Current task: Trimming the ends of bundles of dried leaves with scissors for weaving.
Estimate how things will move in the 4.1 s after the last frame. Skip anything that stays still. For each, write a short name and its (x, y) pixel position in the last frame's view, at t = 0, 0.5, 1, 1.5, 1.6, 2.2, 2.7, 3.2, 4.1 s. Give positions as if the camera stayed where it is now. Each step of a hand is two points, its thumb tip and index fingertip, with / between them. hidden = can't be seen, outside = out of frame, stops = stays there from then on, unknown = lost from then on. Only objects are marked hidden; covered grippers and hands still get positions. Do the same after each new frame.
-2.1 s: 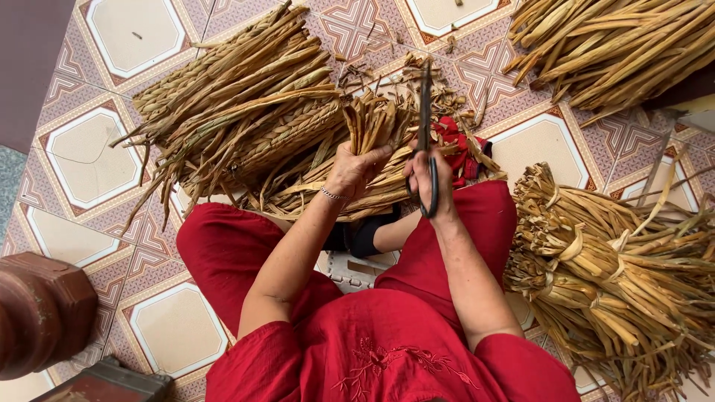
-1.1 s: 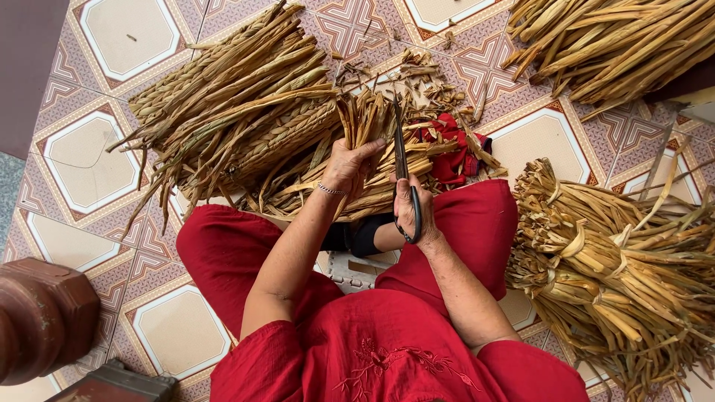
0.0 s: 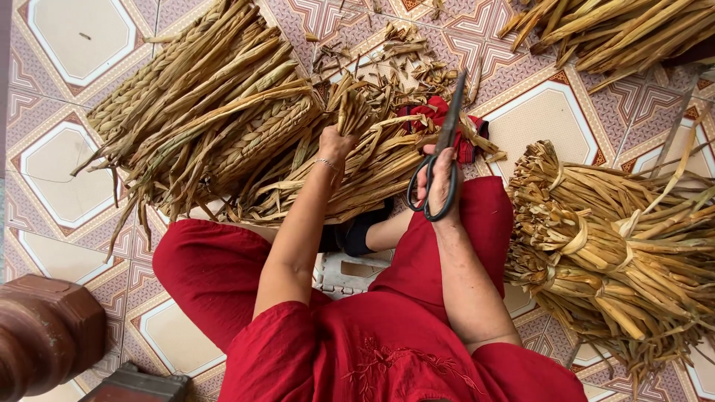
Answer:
large black scissors: (444, 147) (378, 169) (380, 166) (441, 139) (441, 135) (392, 159) (383, 170) (437, 150) (443, 144)
thick bundle of dried leaves: (350, 121) (333, 141) (342, 137) (343, 120) (348, 120) (332, 140) (328, 144) (340, 130) (369, 110)
left hand: (348, 132)/(349, 129) (356, 135)/(354, 135) (362, 136)/(362, 137) (363, 137)/(357, 128) (363, 140)/(353, 136) (353, 131)/(351, 129) (351, 141)/(348, 140) (358, 130)/(356, 126) (377, 122)/(377, 116)
right hand: (452, 152)/(425, 149) (379, 176)/(370, 175) (378, 170)/(368, 172) (445, 138)/(417, 139) (449, 137)/(420, 137) (397, 162)/(384, 163) (380, 177)/(378, 169) (439, 156)/(415, 155) (449, 144)/(424, 145)

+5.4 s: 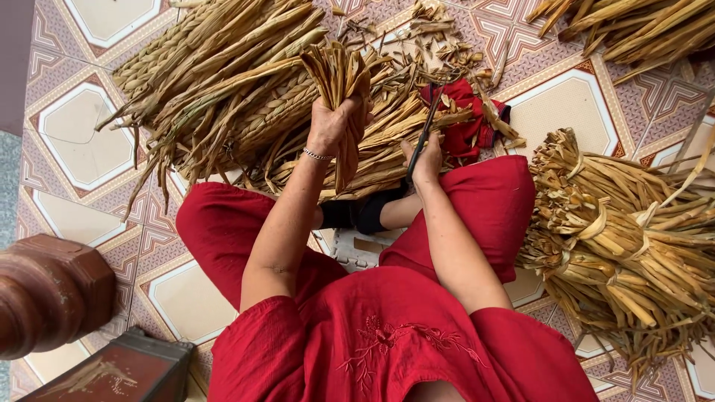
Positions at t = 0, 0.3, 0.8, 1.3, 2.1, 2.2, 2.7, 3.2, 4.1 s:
large black scissors: (422, 140) (412, 125) (446, 106) (396, 152) (401, 145) (422, 136) (376, 165) (353, 179) (364, 195)
thick bundle of dried leaves: (340, 106) (333, 115) (356, 129) (337, 117) (350, 116) (345, 116) (262, 128) outside outside
left hand: (357, 99)/(360, 91) (357, 114)/(355, 110) (372, 133)/(374, 128) (359, 109)/(356, 106) (373, 113)/(372, 113) (367, 113)/(366, 113) (290, 120)/(290, 115) (19, 194)/(6, 181) outside
right hand: (402, 140)/(418, 136) (392, 136)/(409, 129) (408, 121)/(430, 100) (398, 153)/(389, 149) (406, 148)/(387, 153) (424, 139)/(400, 143) (366, 167)/(377, 158) (346, 191)/(352, 169) (378, 198)/(356, 197)

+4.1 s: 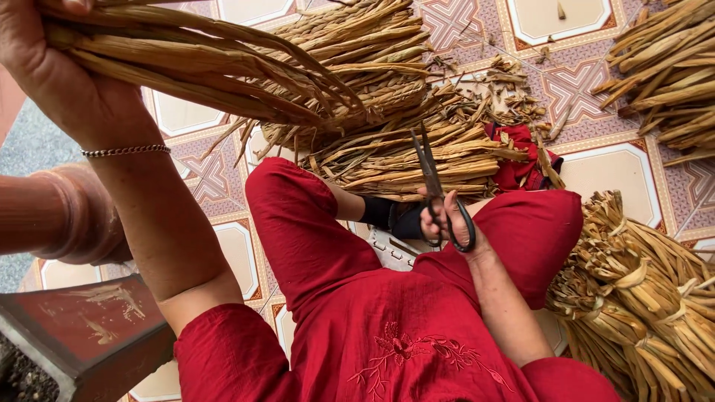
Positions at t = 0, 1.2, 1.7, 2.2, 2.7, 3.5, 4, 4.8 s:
large black scissors: (435, 190) (465, 168) (412, 160) (444, 189) (424, 197) (442, 178) (446, 177) (439, 165)
thick bundle of dried leaves: (156, 54) (221, 89) (239, 98) (209, 81) (202, 95) (165, 118) (97, 72) (332, 48)
left hand: outside/(55, 25) (148, 51)/(160, 42) (184, 59)/(196, 52) (132, 46)/(146, 33) (109, 61)/(125, 52) (77, 96)/(97, 92) outside (411, 59)/(381, 8)
right hand: (450, 193)/(423, 192) (473, 178)/(448, 166) (420, 180)/(403, 154) (453, 199)/(434, 184) (446, 197)/(412, 197) (451, 169)/(426, 176) (454, 166)/(433, 175) (444, 157)/(428, 168)

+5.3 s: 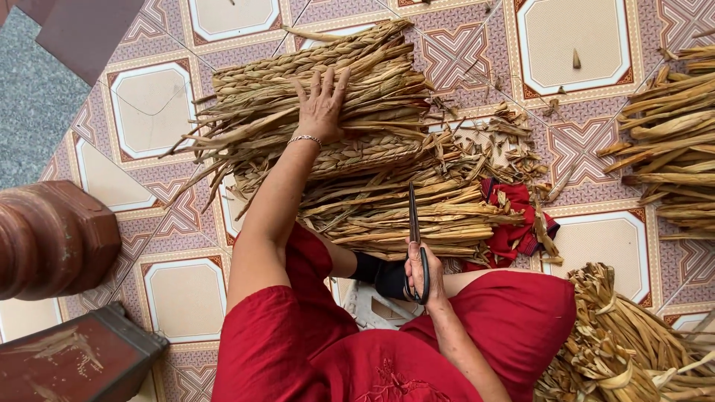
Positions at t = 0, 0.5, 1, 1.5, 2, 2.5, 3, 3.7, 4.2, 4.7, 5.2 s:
large black scissors: (414, 246) (414, 244) (408, 250) (400, 254) (404, 247) (501, 298) (540, 307) (443, 284) (502, 262) (536, 256) (557, 270)
thin bunch of dried leaf strips: hidden hidden (292, 148) (244, 196) (364, 272) (431, 268) (389, 225) (361, 227) (454, 280) (492, 260) (504, 257)
left hand: (345, 143)/(346, 68) (326, 138)/(340, 65) (283, 168)/(286, 164) (243, 214)/(243, 206) (366, 295)/(368, 280) (408, 228)/(422, 241) (389, 221)/(385, 212) (360, 225)/(351, 207) (442, 302)/(454, 296) outside outside
right hand: (413, 244)/(404, 242) (409, 243)/(402, 240) (402, 252)/(397, 251) (400, 256)/(393, 254) (365, 284)/(387, 249) (472, 312)/(479, 282) (544, 311)/(529, 286) (467, 287)/(427, 274) (467, 277)/(480, 250) (495, 274)/(512, 243) (509, 290)/(533, 254)

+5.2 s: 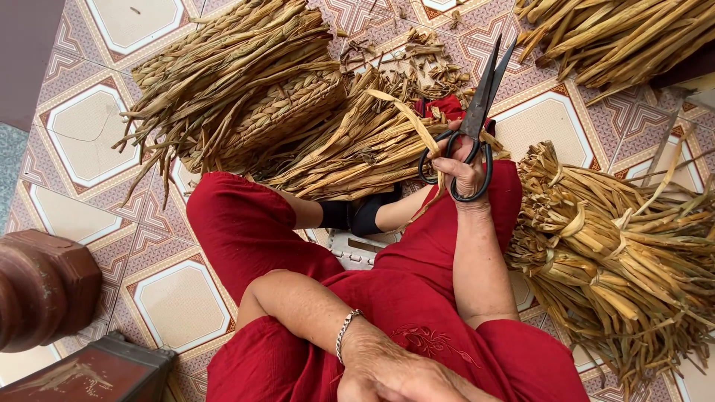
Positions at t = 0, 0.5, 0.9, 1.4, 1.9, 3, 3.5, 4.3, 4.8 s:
large black scissors: (471, 128) (453, 145) (397, 165) (403, 168) (422, 158) (467, 139) (407, 155) (439, 145) (427, 135)
thin bunch of dried leaf strips: (427, 136) (398, 148) (362, 157) (370, 149) (391, 144) (388, 130) (370, 145) (336, 121) (362, 97)
left hand: outside (359, 118)/(376, 127) (355, 113)/(363, 95) (377, 125)/(379, 120) (402, 116)/(403, 122) (411, 120)/(407, 121) (390, 122)/(391, 127) (339, 104)/(339, 108) (370, 111)/(369, 114)
right hand: (440, 162)/(450, 125) (425, 183)/(430, 144) (395, 185)/(395, 161) (398, 178)/(401, 152) (424, 161)/(415, 153) (480, 138)/(456, 134) (407, 156)/(400, 155) (448, 139)/(423, 141) (428, 130)/(411, 136)

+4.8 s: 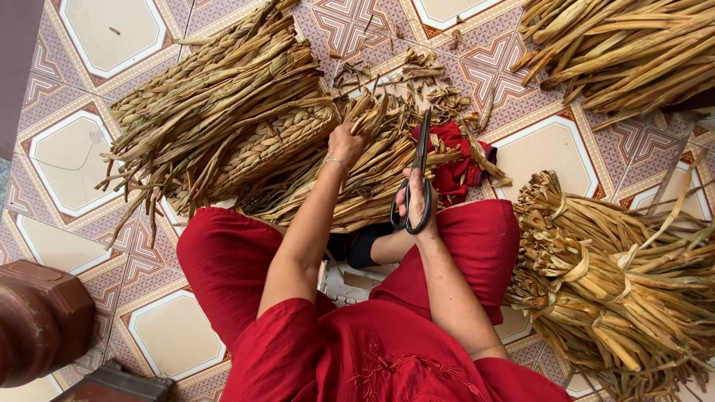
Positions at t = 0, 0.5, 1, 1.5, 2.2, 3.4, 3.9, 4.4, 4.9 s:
large black scissors: (419, 174) (457, 162) (408, 185) (384, 196) (411, 175) (396, 201) (391, 202) (449, 187) (456, 182)
thin bunch of dried leaf strips: (353, 125) (367, 187) (350, 183) (346, 171) (322, 166) (351, 181) (351, 174) (300, 177) (288, 172)
left hand: (361, 139)/(360, 142) (383, 195)/(383, 196) (365, 173)/(367, 167) (358, 165)/(361, 160) (326, 160)/(314, 155) (371, 175)/(372, 174) (369, 169)/(371, 172) (304, 156)/(306, 158) (303, 163)/(302, 165)
right hand: (420, 171)/(403, 172) (421, 180)/(444, 157) (397, 197)/(403, 175) (383, 207)/(380, 191) (416, 178)/(398, 177) (393, 211)/(391, 192) (389, 215)/(386, 194) (455, 190)/(429, 184) (468, 185)/(440, 177)

